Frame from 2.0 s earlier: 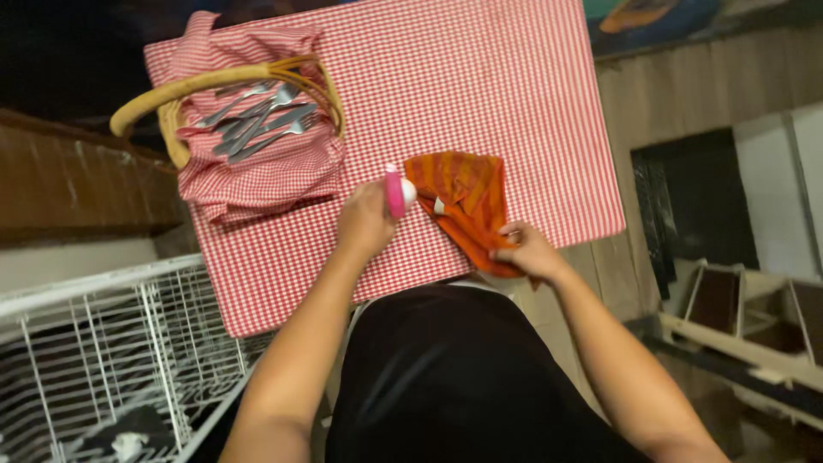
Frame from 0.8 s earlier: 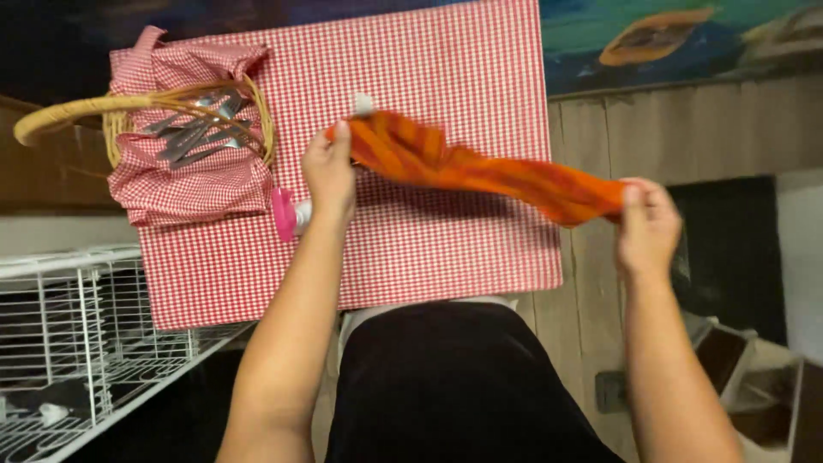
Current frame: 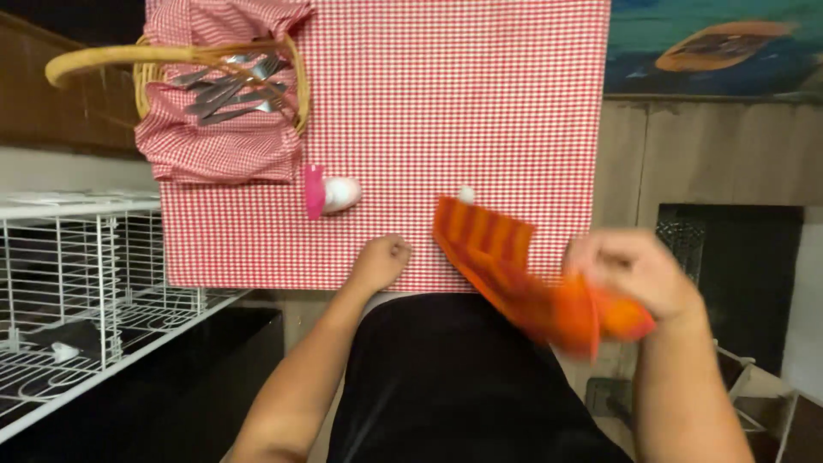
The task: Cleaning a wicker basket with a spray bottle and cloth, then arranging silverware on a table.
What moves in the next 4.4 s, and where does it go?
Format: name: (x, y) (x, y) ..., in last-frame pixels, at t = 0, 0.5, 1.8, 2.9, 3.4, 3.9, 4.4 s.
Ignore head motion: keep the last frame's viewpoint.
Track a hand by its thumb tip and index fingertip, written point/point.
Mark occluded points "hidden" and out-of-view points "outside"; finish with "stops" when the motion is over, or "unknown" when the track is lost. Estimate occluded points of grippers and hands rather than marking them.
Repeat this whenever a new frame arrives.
white spray bottle with pink trigger: (329, 193) (333, 190) (428, 279) (334, 185) stops
orange striped cloth: (534, 286) (478, 221) (562, 268) (476, 180) (473, 179) (401, 128) hidden
left hand: (411, 252)/(406, 254) (361, 188)/(330, 151) (443, 280)/(438, 255) (404, 243)/(396, 224) (409, 214)/(406, 185) stops
right hand: (588, 272)/(577, 272) (460, 285)/(449, 238) (603, 282)/(603, 274) (457, 196)/(490, 147) (485, 193)/(473, 162) (413, 132)/(409, 104) unknown

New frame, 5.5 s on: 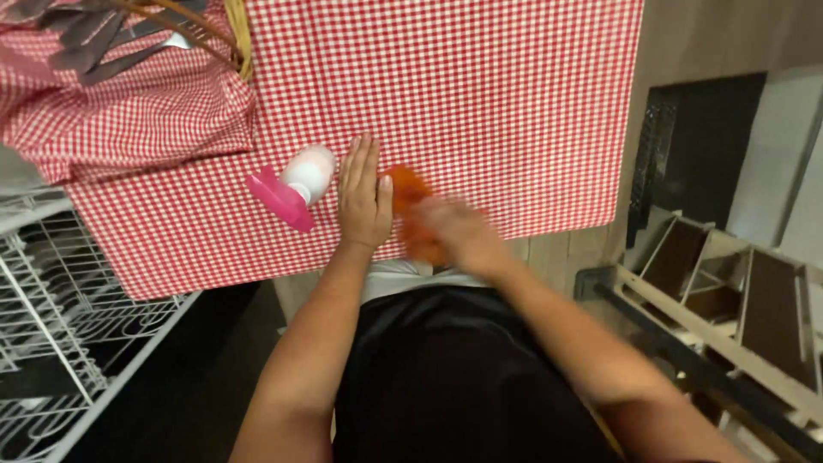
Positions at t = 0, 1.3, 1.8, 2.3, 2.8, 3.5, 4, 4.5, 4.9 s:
white spray bottle with pink trigger: (296, 186) (296, 186) (296, 186) (296, 186) (296, 186) (257, 206) (209, 266) (168, 377) (55, 339)
orange striped cloth: (414, 212) (411, 69) outside outside (466, 198) (416, 197) (475, 207) (583, 228) (168, 231)
left hand: (385, 171)/(376, 137) (393, 117)/(379, 88) (414, 81)/(388, 42) (412, 84)/(386, 47) (408, 70)/(383, 32) (310, 227)/(196, 174) (223, 245)/(208, 208) (204, 342)/(195, 335) (81, 298)/(68, 288)
right hand: (440, 236)/(427, 214) (416, 101)/(393, 73) outside outside (452, 241)/(436, 229) (407, 221)/(443, 180) (484, 225)/(484, 208) (631, 204)/(626, 193) (164, 249)/(137, 242)

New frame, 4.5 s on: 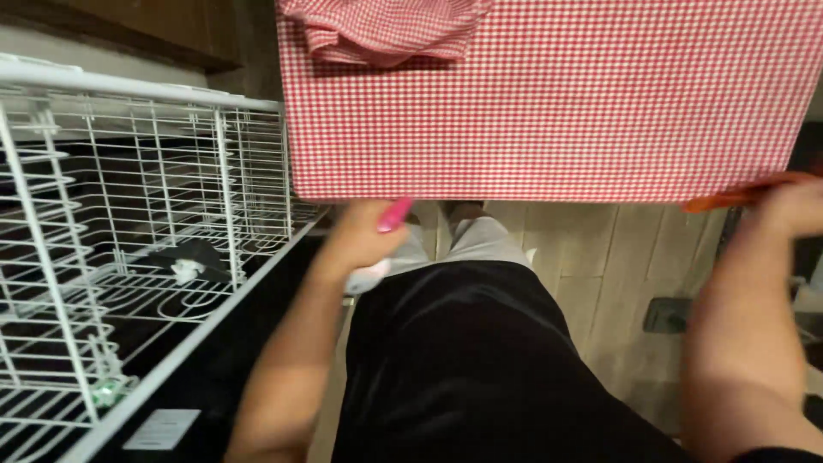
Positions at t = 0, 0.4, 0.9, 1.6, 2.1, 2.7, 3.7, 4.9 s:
white spray bottle with pink trigger: (378, 250) (277, 205) (316, 214) (263, 219) (260, 207) (259, 210) (319, 192) (620, 73)
orange striped cloth: (752, 193) (383, 117) (651, 195) (401, 120) (552, 115) (419, 115) (678, 144) (664, 139)
left hand: (402, 230)/(389, 226) (293, 177)/(282, 168) (343, 216)/(343, 193) (283, 197)/(273, 187) (285, 201)/(276, 170) (288, 202)/(279, 167) (336, 185)/(323, 165) (577, 83)/(564, 54)
right hand: (822, 167)/(816, 156) (385, 138)/(369, 124) (682, 198)/(685, 181) (395, 157)/(397, 133) (563, 153)/(572, 132) (441, 154)/(432, 143) (657, 177)/(673, 164) (651, 188)/(642, 168)

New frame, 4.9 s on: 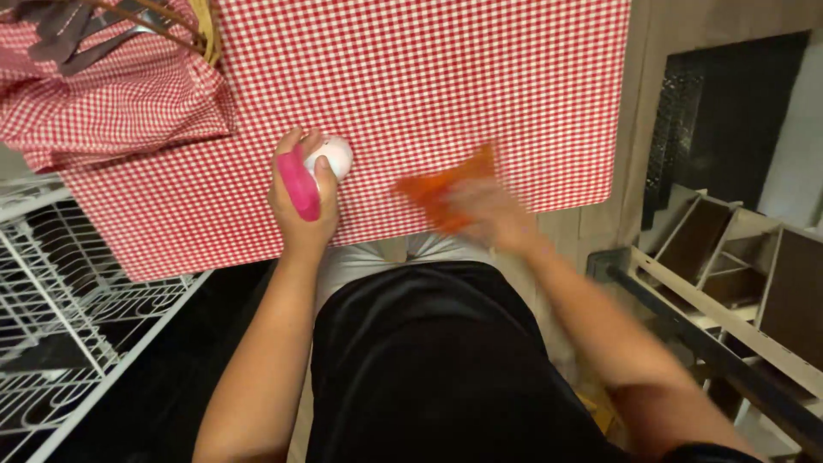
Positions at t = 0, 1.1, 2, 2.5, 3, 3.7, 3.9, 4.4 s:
white spray bottle with pink trigger: (315, 170) (121, 228) (63, 206) (40, 210) (43, 219) stops
orange striped cloth: (447, 190) (285, 180) (150, 222) stops
wicker basket with gingham liner: (109, 67) (109, 67) (109, 67) (176, 2) (200, 32) (170, 60) (142, 53) (144, 27)
left hand: (320, 159)/(297, 132) (162, 216)/(145, 210) (102, 217)/(65, 199) (82, 209)/(51, 200) (118, 204)/(126, 217) (92, 106)/(77, 105) (36, 59)/(9, 60) (70, 174)/outside
right hand: (465, 229)/(453, 210) (284, 205)/(275, 178) (188, 106)/(209, 117) (271, 12)/(296, 29) (287, 80)/(317, 87) (285, 106)/(312, 112) (203, 106)/(222, 104) (166, 46)/(212, 56)

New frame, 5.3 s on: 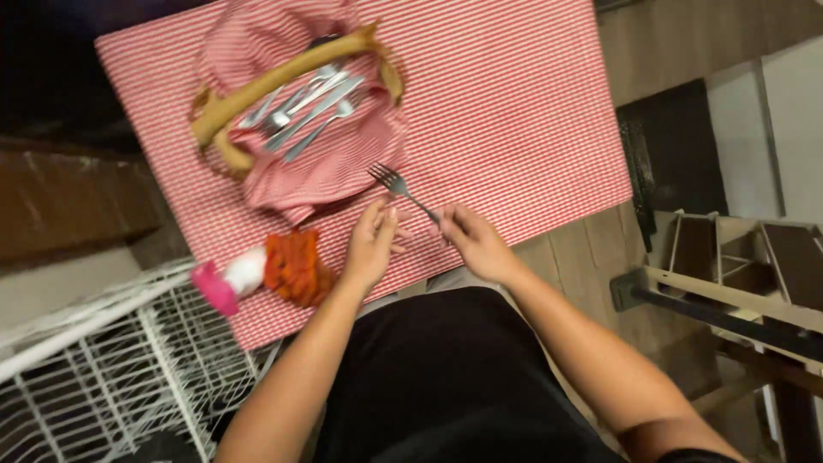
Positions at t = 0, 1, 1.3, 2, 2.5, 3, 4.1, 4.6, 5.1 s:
silver fork: (408, 194) (596, 107) (593, 128) stops
silver fork: (321, 130) (321, 130) (321, 130) (334, 150) (398, 134) (516, 170) (585, 128) (572, 144) (572, 144)
silver table knife: (315, 113) (315, 113) (315, 113) (315, 113) (315, 113) (315, 113) (315, 113) (315, 113) (323, 137)
left hand: (391, 211)/(397, 202) (528, 181)/(526, 185) (491, 194)/(489, 191) (349, 227)/(352, 221) (322, 209)/(305, 189) (509, 209)/(509, 216) (547, 206)/(540, 210) (413, 224)/(409, 220) (345, 253)/(341, 244)
right hand: (440, 224)/(436, 226) (607, 130)/(621, 116) (570, 136)/(568, 128) (339, 146)/(334, 138) (382, 174)/(380, 163) (523, 192)/(520, 181) (590, 146)/(598, 137) (394, 185)/(397, 178) (325, 136)/(322, 129)

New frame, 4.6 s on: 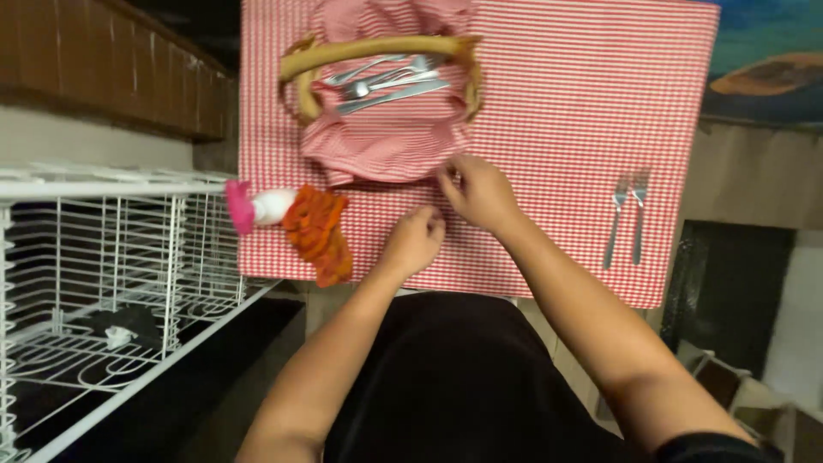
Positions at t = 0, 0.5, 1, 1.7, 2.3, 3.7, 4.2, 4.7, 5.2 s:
silver table knife: (392, 96) (398, 112) (420, 144) (571, 217) (606, 210) (586, 212) stops
silver fork: hidden hidden hidden hidden hidden (405, 178) (531, 238) (548, 229) (555, 219)
left hand: (439, 221)/(437, 216) (369, 216)/(369, 207) (376, 170)/(379, 149) (577, 239)/(565, 242) (573, 231)/(559, 234) (398, 212)/(395, 195) (532, 251)/(524, 255) (549, 240)/(547, 247) (554, 228)/(546, 234)
right hand: (440, 177)/(445, 172) (399, 111)/(399, 104) (414, 152)/(413, 147) (609, 256)/(612, 253) (605, 245)/(605, 240) (401, 179)/(392, 161) (539, 233)/(533, 231) (562, 240)/(554, 241) (560, 251)/(560, 253)

